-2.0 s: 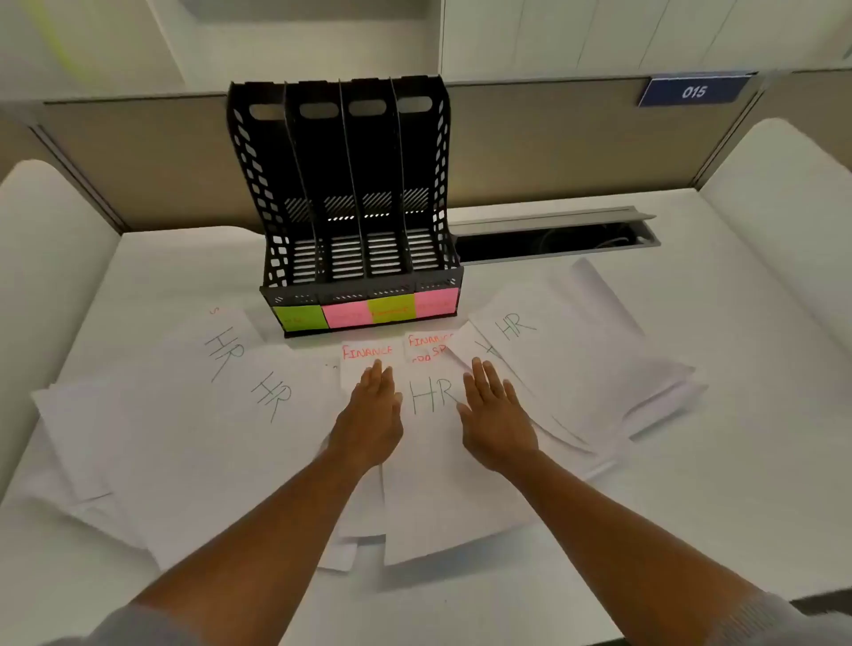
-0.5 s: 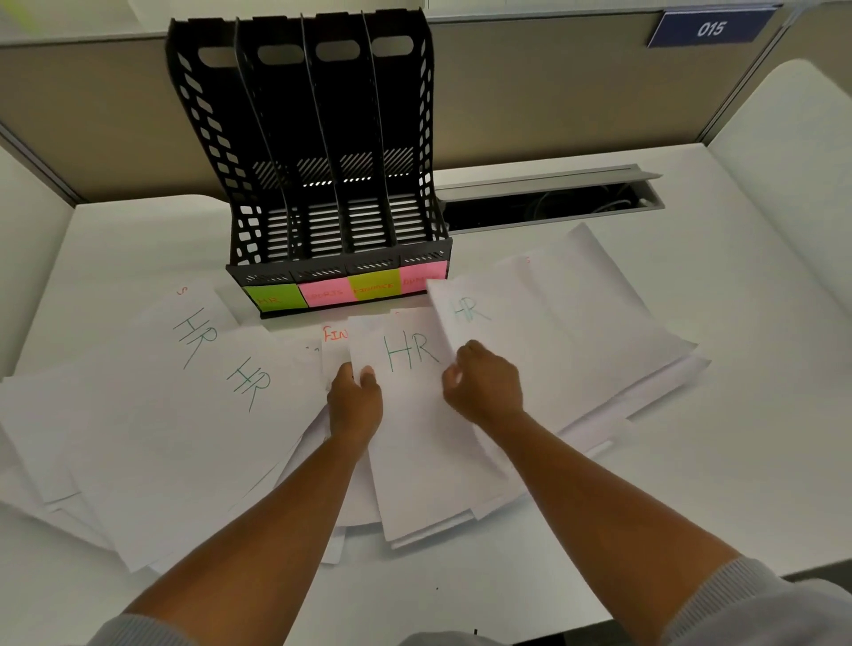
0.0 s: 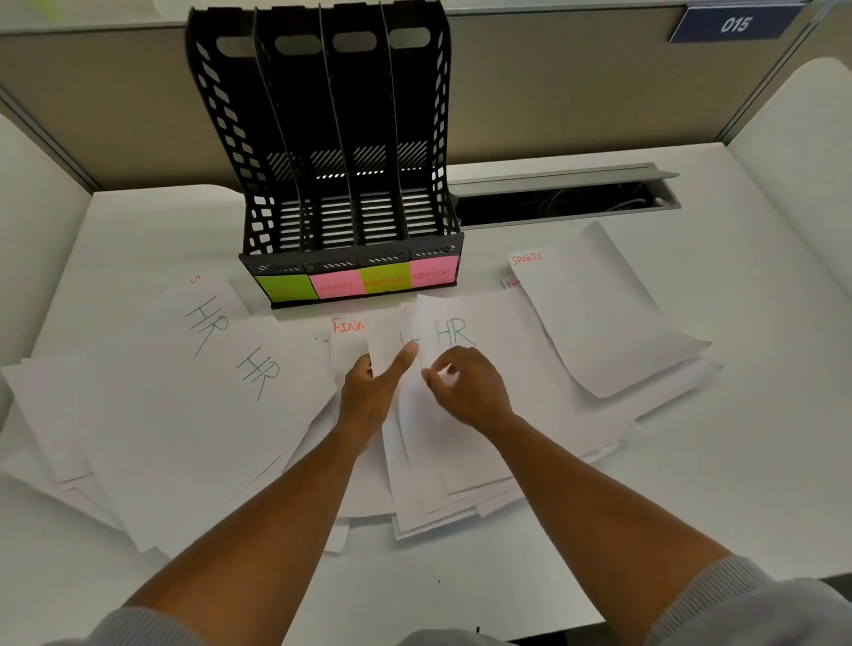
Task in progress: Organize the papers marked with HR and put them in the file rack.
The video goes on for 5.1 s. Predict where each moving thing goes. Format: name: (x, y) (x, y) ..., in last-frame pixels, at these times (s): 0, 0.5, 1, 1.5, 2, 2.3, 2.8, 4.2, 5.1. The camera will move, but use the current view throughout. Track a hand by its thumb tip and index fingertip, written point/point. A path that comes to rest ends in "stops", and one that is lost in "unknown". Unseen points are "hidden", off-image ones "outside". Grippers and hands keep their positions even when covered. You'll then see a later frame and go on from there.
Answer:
stack of white papers marked HR: (453, 413) (462, 405) (462, 408) (454, 410) (437, 406) (419, 370) (415, 391) (394, 393) (396, 419)
white sheet marked HR: (200, 433) (200, 433) (200, 433) (200, 433) (200, 433) (200, 433) (196, 437) (203, 430) (352, 444)
left hand: (407, 346)/(385, 345) (399, 370)/(389, 360) (427, 377)/(397, 362) (423, 392)/(402, 383) (410, 376)/(392, 368) (381, 347)/(380, 347) (326, 383)/(286, 342) (307, 386)/(297, 353) (402, 347)/(389, 327)
right hand: (422, 369)/(434, 371) (457, 372)/(468, 352) (426, 384)/(431, 352) (492, 368)/(508, 344) (481, 367)/(504, 351) (468, 348)/(477, 354) (467, 371)/(463, 368) (445, 373)/(447, 364) (409, 368)/(430, 362)

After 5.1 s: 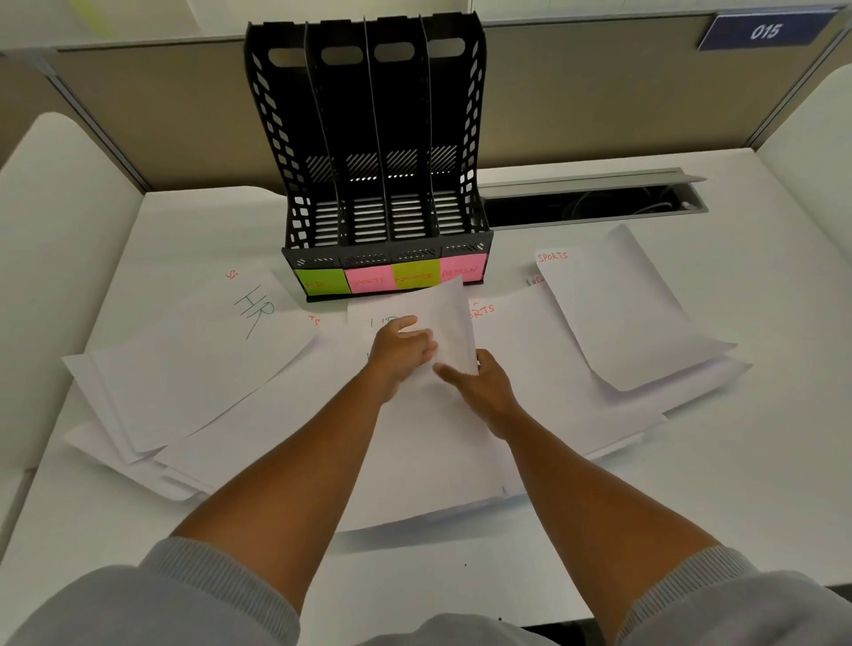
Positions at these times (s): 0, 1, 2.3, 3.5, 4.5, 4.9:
stack of white papers marked HR: (426, 406) (409, 390) (468, 370) (405, 280) (398, 284) (406, 262)
white sheet marked HR: (386, 426) (408, 390) hidden hidden hidden hidden
white sheet marked HR: (200, 366) (237, 389) (467, 381) hidden hidden hidden
left hand: (432, 338)/(419, 320) (362, 359)/(355, 340) (380, 345)/(365, 341) (390, 262)/(361, 245) (282, 211)/(318, 218) (360, 228)/(342, 221)
right hand: (439, 358)/(458, 354) (465, 352)/(456, 372) (531, 364)/(536, 354) (449, 281)/(465, 267) (446, 301)/(460, 289) (462, 276)/(477, 264)

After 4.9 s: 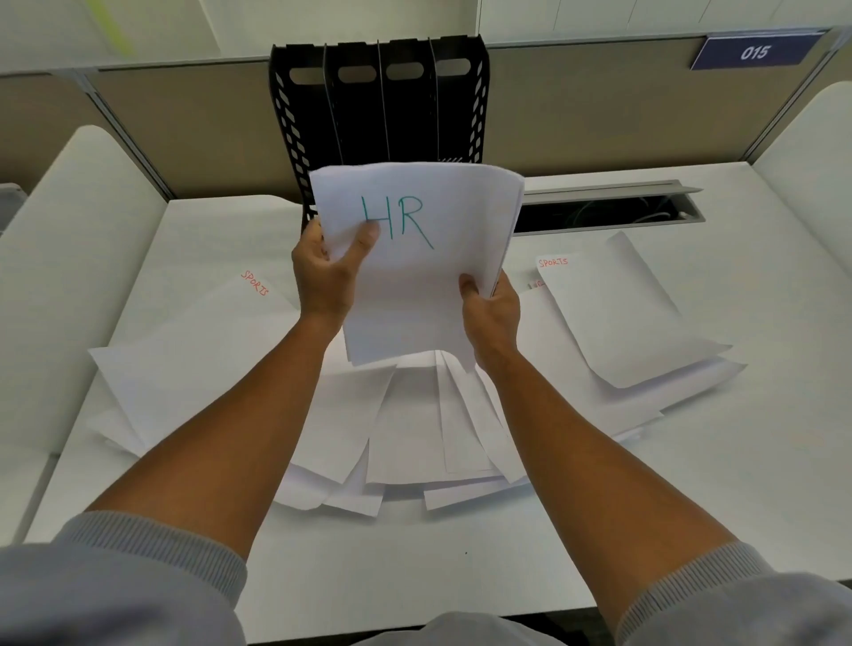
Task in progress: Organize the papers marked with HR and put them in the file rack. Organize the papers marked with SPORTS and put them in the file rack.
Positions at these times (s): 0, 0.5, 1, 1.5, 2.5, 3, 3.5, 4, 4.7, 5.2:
stack of white papers marked HR: (413, 260) (395, 275) (366, 258) (338, 137) (315, 167) (312, 182) stops
stack of white papers marked SPORTS: (339, 406) (339, 406) (339, 406) (339, 406) (339, 406) (322, 396) (293, 403) (327, 390) (384, 423) (404, 422)
white sheet marked SPORTS: (193, 362) (193, 362) (193, 362) (193, 362) (193, 362) (193, 362) (193, 362) (193, 362) (204, 365) (340, 407)
left hand: (371, 226)/(354, 221) (367, 276)/(338, 254) (313, 255)/(306, 245) (286, 286)/(271, 281) (316, 313)/(291, 306) (274, 315)/(279, 319) (235, 326)/(247, 334) (289, 356)/(248, 327) (275, 350)/(268, 338) (381, 351)/(361, 325)
right hand: (465, 273)/(479, 263) (435, 298)/(446, 284) (412, 279)/(419, 285) (381, 165)/(372, 176) (322, 198)/(327, 204) (295, 232)/(322, 227) (317, 331)/(351, 318) (379, 321)/(383, 322) (435, 357)/(440, 363) (428, 355)/(430, 361)

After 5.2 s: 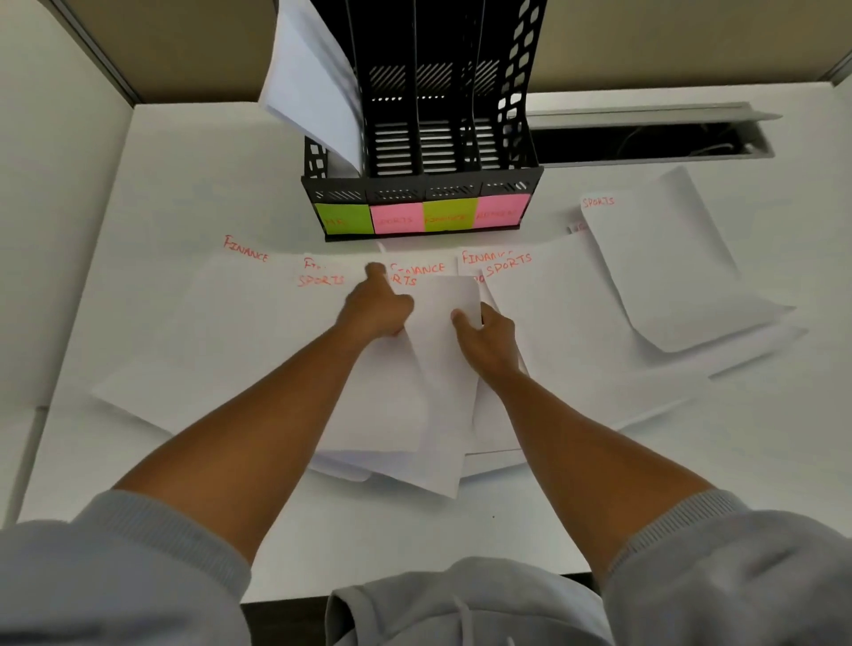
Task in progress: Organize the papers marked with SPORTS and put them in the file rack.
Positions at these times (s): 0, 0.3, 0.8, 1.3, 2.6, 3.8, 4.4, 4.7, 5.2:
stack of white papers marked SPORTS: (426, 380) (403, 371) (413, 351) (420, 370) (431, 368) (413, 374) (414, 375) (444, 363) (485, 348)
white sheet marked SPORTS: (359, 366) (403, 365) (413, 351) (421, 371) hidden hidden hidden hidden hidden
left hand: (403, 303)/(378, 271) (442, 298)/(434, 296) (367, 290)/(337, 286) (382, 315)/(373, 309) (379, 290)/(373, 292) (375, 347)/(352, 329) (395, 327)/(380, 315) (400, 304)/(397, 302) (457, 306)/(440, 300)
right hand: (458, 309)/(458, 316) (451, 304)/(457, 318) (484, 320)/(480, 313) (477, 308)/(492, 308) (397, 327)/(392, 328) (500, 339)/(518, 336) (448, 318)/(461, 329) (400, 323)/(396, 326) (508, 297)/(508, 297)

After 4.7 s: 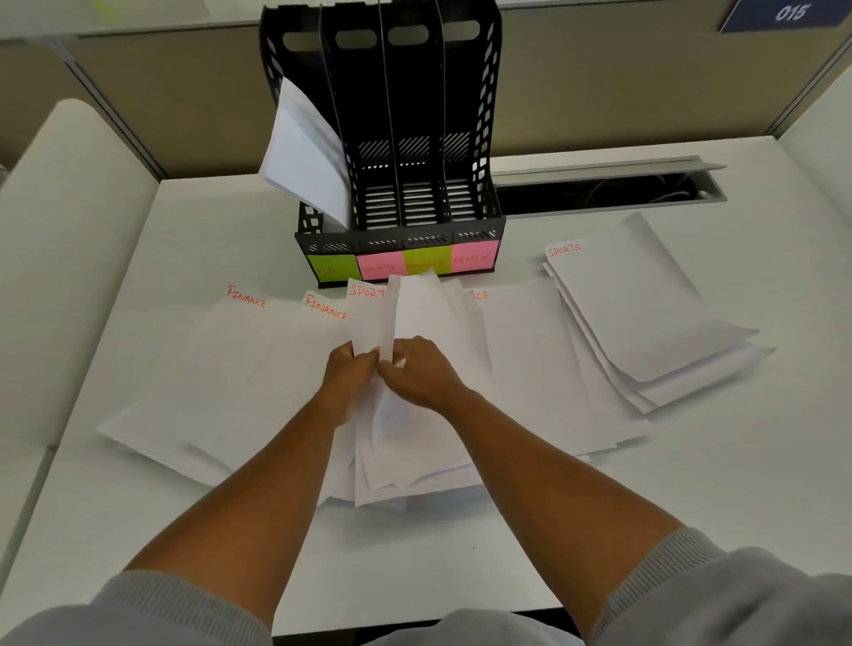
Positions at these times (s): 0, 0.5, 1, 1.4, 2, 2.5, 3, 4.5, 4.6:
stack of white papers marked SPORTS: (419, 393) (459, 380) (496, 373) (500, 375) (501, 379) (501, 381) (505, 375) (469, 215) (460, 221)
white sheet marked SPORTS: (643, 300) (643, 300) (643, 300) (646, 299) (644, 296) (652, 296) (520, 349) hidden hidden
left hand: (380, 340)/(379, 339) (434, 341)/(420, 337) (460, 334)/(449, 331) (467, 335)/(452, 332) (465, 338)/(455, 334) (463, 342)/(449, 335) (435, 323)/(439, 333) (451, 216)/(414, 196) (451, 224)/(405, 203)
right hand: (378, 356)/(376, 360) (481, 331)/(481, 332) (599, 372)/(609, 348) (616, 370)/(622, 356) (613, 383)/(630, 354) (616, 347)/(617, 346) (464, 369)/(469, 365) (480, 230)/(511, 214) (478, 237)/(506, 218)

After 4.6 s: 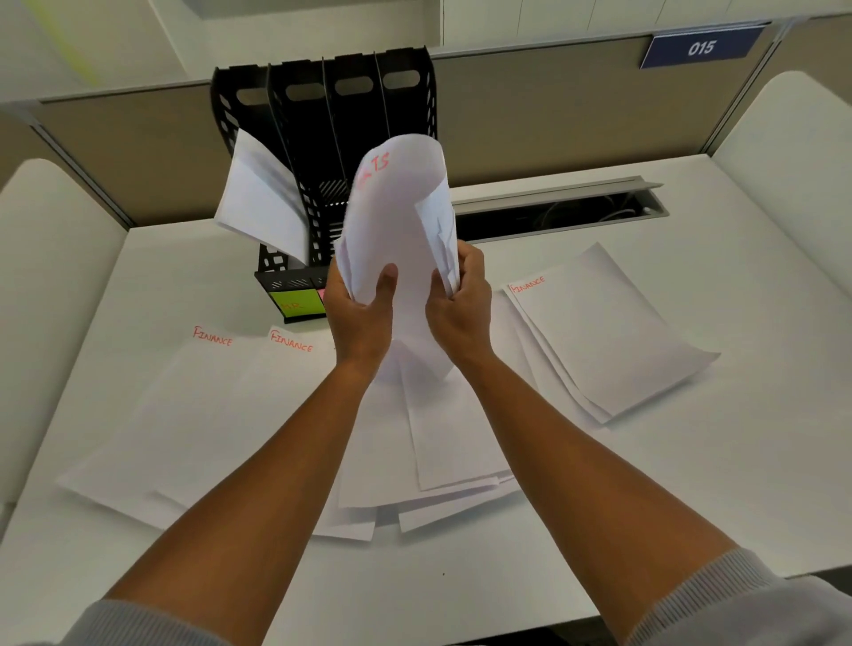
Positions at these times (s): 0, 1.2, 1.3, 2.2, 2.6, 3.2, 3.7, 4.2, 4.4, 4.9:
stack of white papers marked SPORTS: (399, 253) (386, 292) (385, 292) (416, 252) (414, 296) (399, 299) (394, 299) (367, 288) (362, 261) (338, 197)
left hand: (390, 256)/(348, 240) (303, 231)/(327, 229) (297, 225)/(327, 225) (391, 285)/(367, 266) (390, 317)/(364, 304) (375, 314)/(357, 302) (365, 314)/(350, 303) (333, 286)/(318, 281) (327, 297)/(294, 292) (349, 358)/(334, 346)
right hand: (416, 267)/(445, 247) (432, 312)/(440, 302) (433, 317)/(439, 306) (453, 278)/(467, 262) (442, 314)/(460, 296) (442, 327)/(451, 313) (440, 318)/(446, 309) (417, 284)/(415, 284) (416, 257)/(409, 266) (381, 203)/(371, 207)

